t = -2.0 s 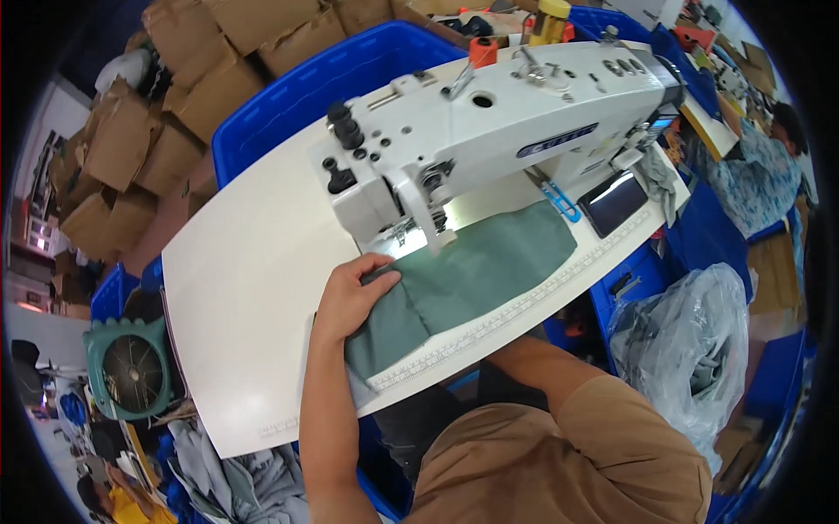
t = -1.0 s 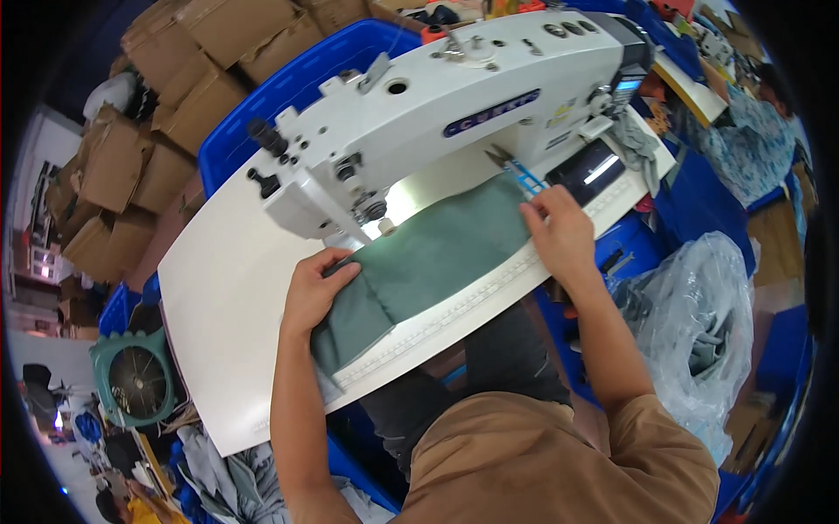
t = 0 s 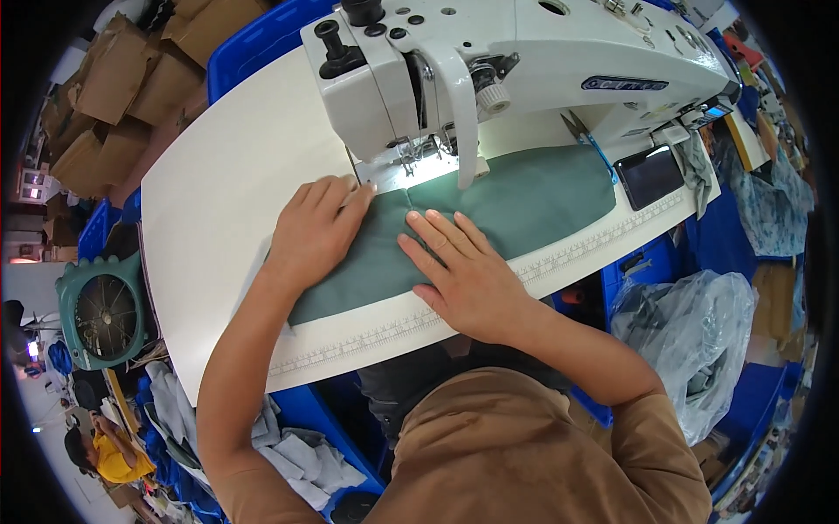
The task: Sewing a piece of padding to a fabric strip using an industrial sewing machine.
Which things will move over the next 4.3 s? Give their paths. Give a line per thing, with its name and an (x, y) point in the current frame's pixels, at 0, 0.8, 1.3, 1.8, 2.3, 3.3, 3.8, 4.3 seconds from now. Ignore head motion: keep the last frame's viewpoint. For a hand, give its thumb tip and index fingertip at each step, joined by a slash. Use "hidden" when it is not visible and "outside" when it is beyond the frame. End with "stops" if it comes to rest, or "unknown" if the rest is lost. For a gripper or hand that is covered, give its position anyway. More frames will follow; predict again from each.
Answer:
green fabric strip: (422, 236) (430, 231) (432, 232) (433, 229) (432, 229) (442, 224) (441, 211) (448, 214)
left hand: (368, 218)/(369, 192) (402, 245)/(406, 208) (404, 246)/(408, 210) (411, 253)/(416, 207) (401, 240)/(411, 204) (381, 242)/(394, 206) (384, 236)/(387, 202) (385, 241)/(385, 200)
right hand: (419, 292)/(407, 238) (430, 247)/(422, 216) (439, 224)/(415, 192) (493, 318)/(454, 297) (462, 302)/(430, 270) (466, 491)/(438, 481) (423, 323)/(431, 308) (396, 307)/(389, 247)

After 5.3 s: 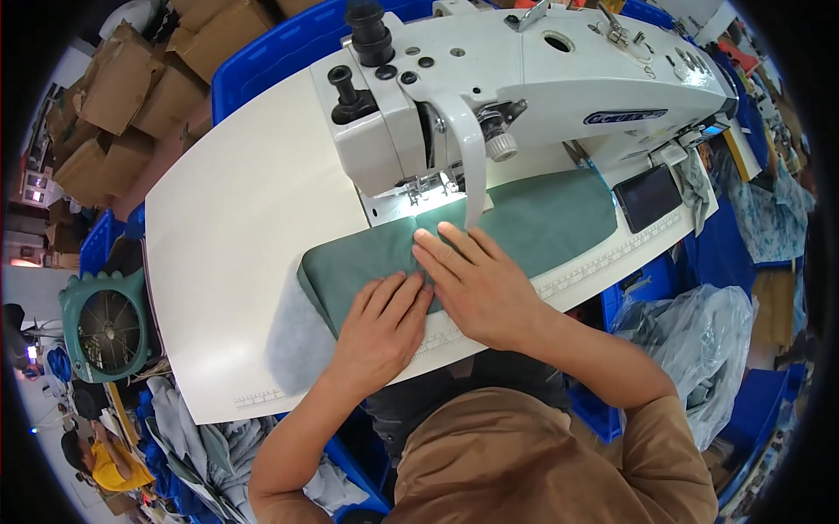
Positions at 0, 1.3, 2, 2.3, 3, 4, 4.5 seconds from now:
green fabric strip: (426, 252) (438, 255) (431, 238) (430, 238) (429, 234) (431, 234) (432, 222)
left hand: (414, 319)/(429, 290) (415, 266)/(424, 237) (413, 254)/(417, 220) (413, 250)/(415, 218) (413, 249)/(416, 217) (409, 252)/(417, 218) (419, 273)/(429, 247)
right hand: (440, 288)/(423, 248) (452, 323)/(436, 299) (443, 278)/(432, 250) (443, 274)/(434, 245) (443, 272)/(431, 242) (459, 283)/(437, 259) (462, 278)/(442, 247)

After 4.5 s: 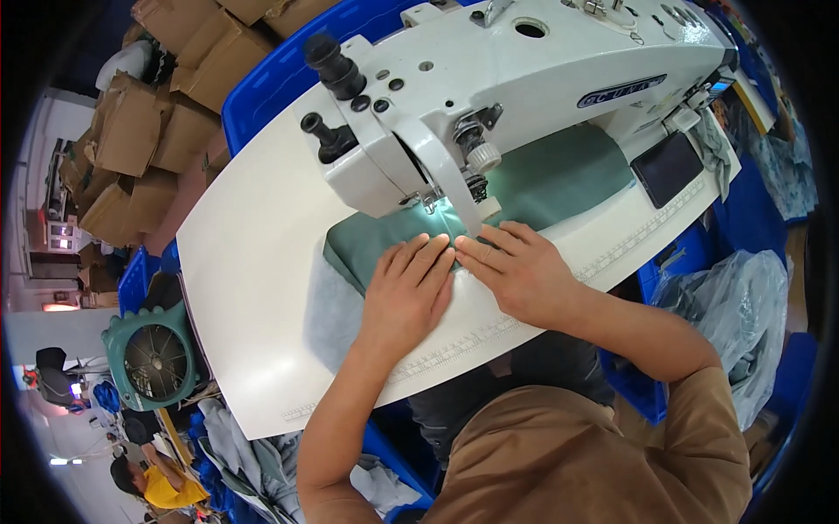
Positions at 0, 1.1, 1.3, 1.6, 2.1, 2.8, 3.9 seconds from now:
green fabric strip: (452, 225) (367, 186) (357, 179) (335, 171) (290, 240) (327, 284) (348, 256)
left hand: (446, 277)/(452, 251) (419, 231)/(423, 214) (410, 224)/(414, 209) (391, 200)/(391, 183) (285, 260)/(279, 254) (293, 322)/(290, 305) (320, 349)/(307, 336)
right hand: (490, 277)/(465, 250) (484, 237)/(460, 213) (482, 233)/(462, 210) (480, 233)/(471, 218) (483, 227)/(471, 213) (453, 304)/(444, 283) (353, 340)/(324, 318)

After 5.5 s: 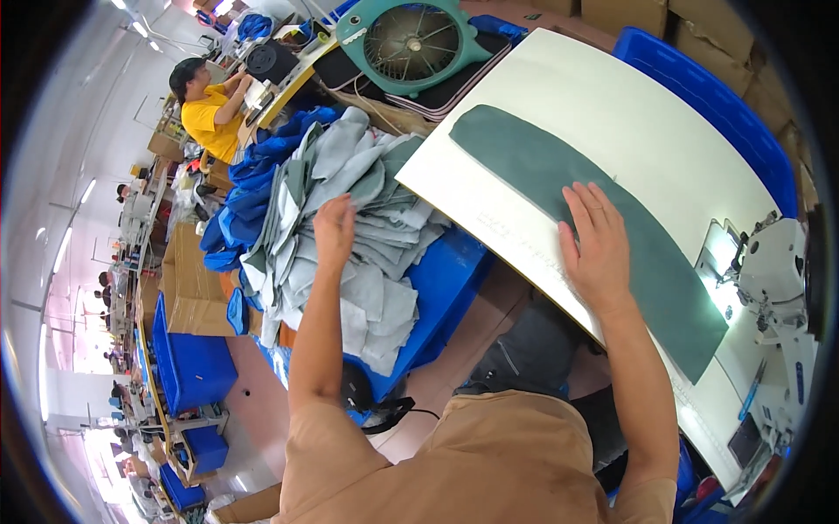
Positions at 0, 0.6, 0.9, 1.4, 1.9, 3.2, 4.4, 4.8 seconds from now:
green fabric strip: (590, 207) (585, 222) (585, 222) (585, 222) (585, 222) (504, 183) (489, 180) (493, 189)
light grey padding piece: hidden (440, 241) (584, 282) (660, 279) (643, 284) (660, 288) (649, 271) (643, 280)
left hand: (355, 210)/(352, 197) (405, 174)/(406, 158) (537, 146)/(545, 134) (611, 200)/(606, 199) (584, 218)/(586, 204) (689, 310)/(699, 306) (677, 289)/(691, 291) (666, 305)/(691, 312)
right hand: (567, 225)/(571, 191) (513, 296)/(547, 200) (625, 360)/(617, 351) (693, 347)/(708, 330) (677, 353)/(689, 332) (677, 348)/(686, 334) (674, 331)/(682, 318) (673, 347)/(683, 332)

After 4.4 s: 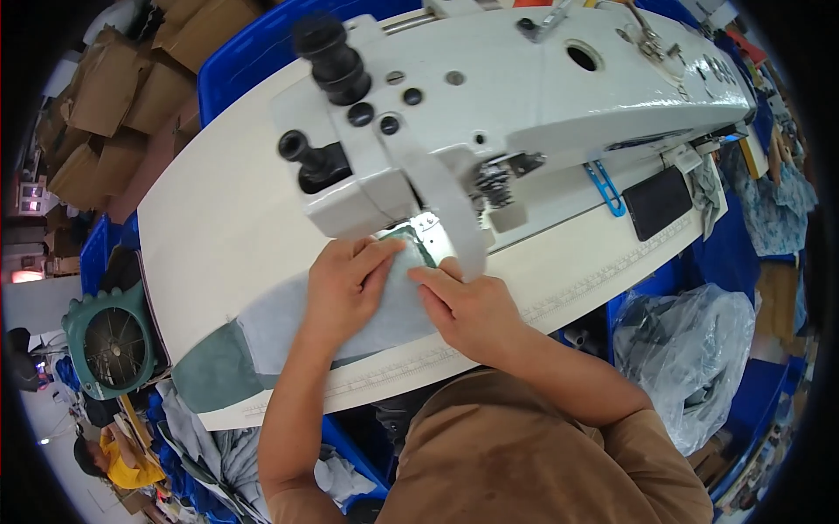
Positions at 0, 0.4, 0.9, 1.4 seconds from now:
left hand: (385, 262)/(396, 244) (396, 283)/(421, 256) (408, 272)/(409, 256) (409, 272)/(408, 262)
right hand: (426, 295)/(418, 277) (444, 303)/(433, 285) (440, 286)/(424, 256) (442, 282)/(433, 251)

